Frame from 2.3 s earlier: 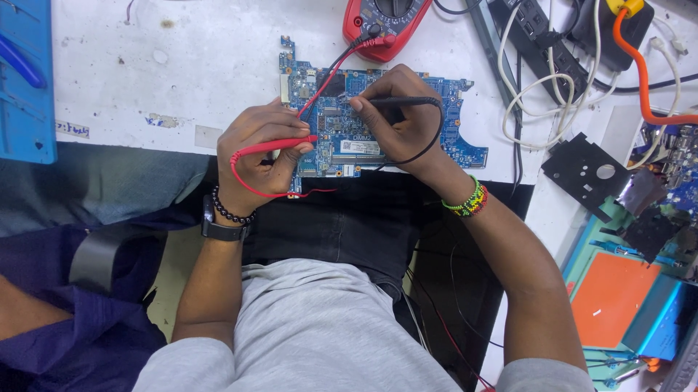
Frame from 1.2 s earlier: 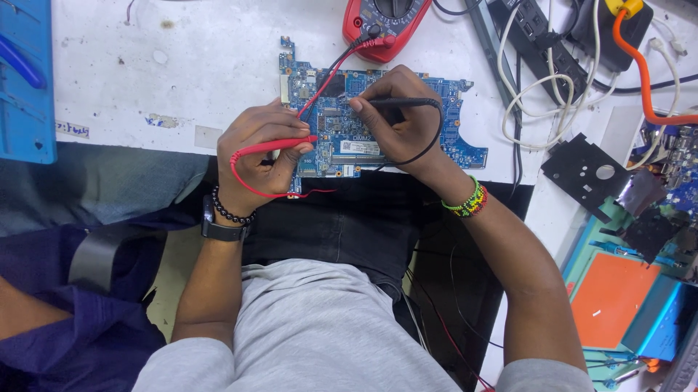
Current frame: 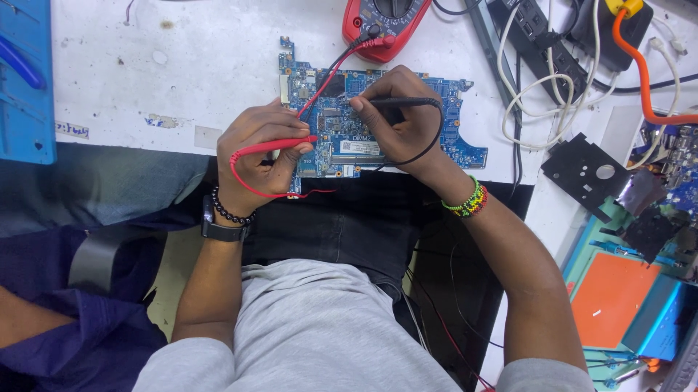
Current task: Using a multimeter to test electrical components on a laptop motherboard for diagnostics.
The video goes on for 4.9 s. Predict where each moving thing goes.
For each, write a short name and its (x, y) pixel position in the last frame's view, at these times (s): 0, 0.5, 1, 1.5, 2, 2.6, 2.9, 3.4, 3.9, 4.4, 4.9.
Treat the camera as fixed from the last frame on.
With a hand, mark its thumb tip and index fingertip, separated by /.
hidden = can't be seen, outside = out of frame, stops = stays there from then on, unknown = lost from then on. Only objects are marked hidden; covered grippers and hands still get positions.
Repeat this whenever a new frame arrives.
black multimeter probe: (389, 101) (393, 103) (392, 101) (392, 101) (392, 101) (391, 102) (392, 101) (393, 101) (391, 101) (393, 101) (409, 92)
right hand: (352, 99)/(364, 100) (355, 98)/(367, 100) (354, 98)/(366, 99) (355, 97)/(366, 99) (355, 96)/(366, 98) (355, 97)/(366, 99) (354, 96)/(365, 98) (355, 96)/(366, 96) (355, 96)/(366, 98) (355, 97)/(366, 97) (369, 82)/(377, 80)

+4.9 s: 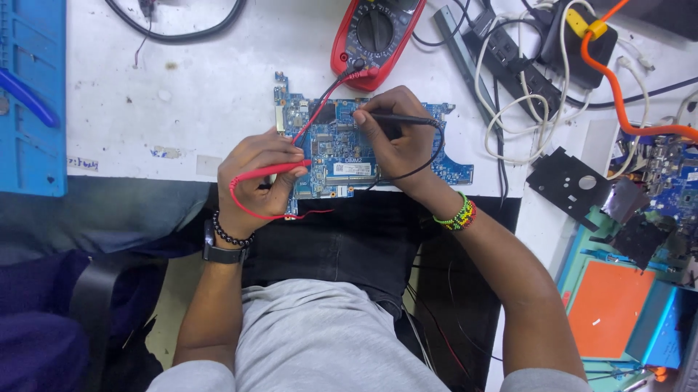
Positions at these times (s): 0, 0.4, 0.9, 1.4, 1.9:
black multimeter probe: (394, 118) (398, 111) (394, 123) (390, 132) (386, 129)
right hand: (356, 110)/(364, 108) (360, 108)/(371, 108) (364, 111)/(364, 115) (370, 108)/(363, 123) (366, 111)/(364, 121)

